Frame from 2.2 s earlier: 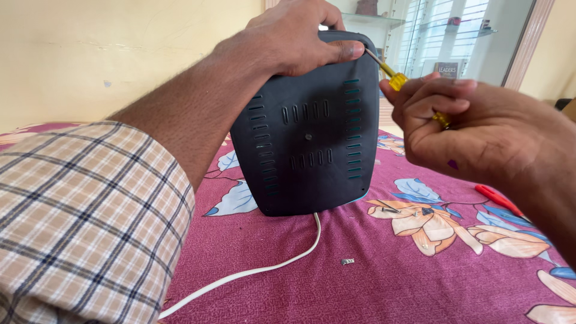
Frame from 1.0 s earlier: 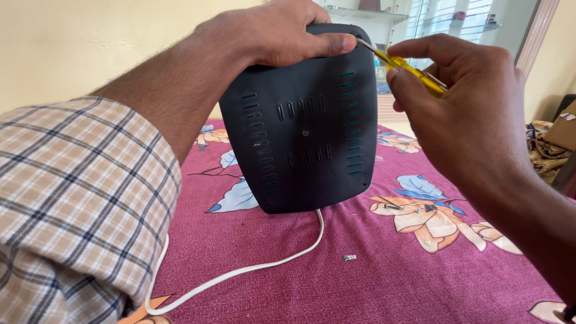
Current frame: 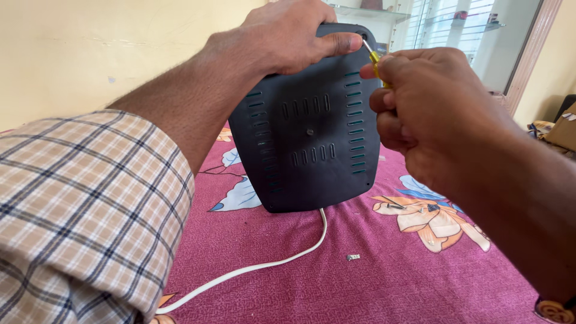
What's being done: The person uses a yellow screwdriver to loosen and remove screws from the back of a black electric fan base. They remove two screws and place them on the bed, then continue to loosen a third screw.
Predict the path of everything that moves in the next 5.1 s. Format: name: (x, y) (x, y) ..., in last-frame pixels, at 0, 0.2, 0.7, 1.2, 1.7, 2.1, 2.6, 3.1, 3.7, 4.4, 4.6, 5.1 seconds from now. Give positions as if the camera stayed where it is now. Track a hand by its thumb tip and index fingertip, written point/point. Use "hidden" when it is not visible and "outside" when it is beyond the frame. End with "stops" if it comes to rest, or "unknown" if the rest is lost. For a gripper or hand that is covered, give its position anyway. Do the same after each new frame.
yellow screwdriver: (379, 65) (386, 64) (386, 52) (412, 46) (418, 63) (414, 53) (395, 63) (410, 70) (418, 68) (414, 51) (398, 46) (390, 63)
left hand: (359, 45)/(327, 43) (360, 48)/(328, 44) (360, 47)/(327, 46) (358, 46)/(328, 44) (363, 48)/(330, 46) (363, 51)/(332, 45) (361, 50)/(332, 45) (363, 46)/(334, 41) (361, 43)/(336, 33) (363, 50)/(336, 42) (362, 48)/(336, 44) (359, 47)/(339, 40)
right hand: (383, 67)/(362, 73) (393, 55)/(371, 69) (418, 62)/(385, 36) (422, 56)/(412, 54) (412, 67)/(409, 51) (406, 58)/(405, 51) (410, 56)/(380, 57) (418, 55)/(380, 65) (412, 75)/(411, 59) (414, 59)/(412, 49) (406, 49)/(401, 57) (401, 51)/(363, 55)

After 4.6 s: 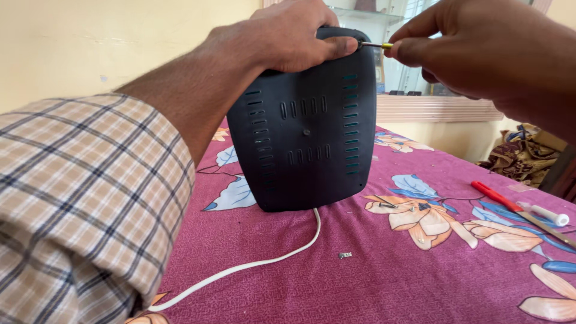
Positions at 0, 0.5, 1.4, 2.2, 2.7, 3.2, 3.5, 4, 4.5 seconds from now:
yellow screwdriver: (389, 46) (381, 63) (404, 103) (285, 84) (281, 76) (281, 75) (280, 74) (280, 56) (263, 85)
left hand: (354, 48)/(328, 45) (351, 47)/(331, 40) (329, 35)/(309, 20) (244, 72)/(241, 55) (244, 70)/(249, 55) (246, 70)/(252, 62) (245, 72)/(252, 64) (251, 71)/(247, 61) (250, 72)/(248, 62)
right hand: (396, 49)/(392, 57) (391, 51)/(355, 55) (398, 84)/(369, 101) (280, 89)/(294, 77) (278, 80)/(291, 75) (277, 78)/(289, 73) (274, 76)/(286, 74) (273, 55)/(286, 50) (274, 79)/(251, 94)

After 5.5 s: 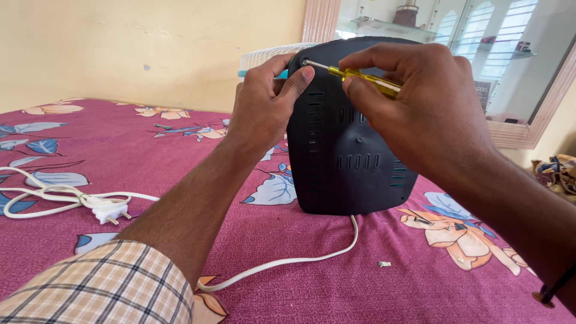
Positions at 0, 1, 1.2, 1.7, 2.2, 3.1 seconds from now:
yellow screwdriver: (356, 77) (329, 91) (338, 81) (365, 74) (357, 79) (341, 95)
right hand: (353, 82)/(350, 67) (341, 86)/(321, 106) (363, 77)/(328, 68) (356, 77)/(356, 73) (355, 83)/(351, 80) (356, 78)/(338, 86)

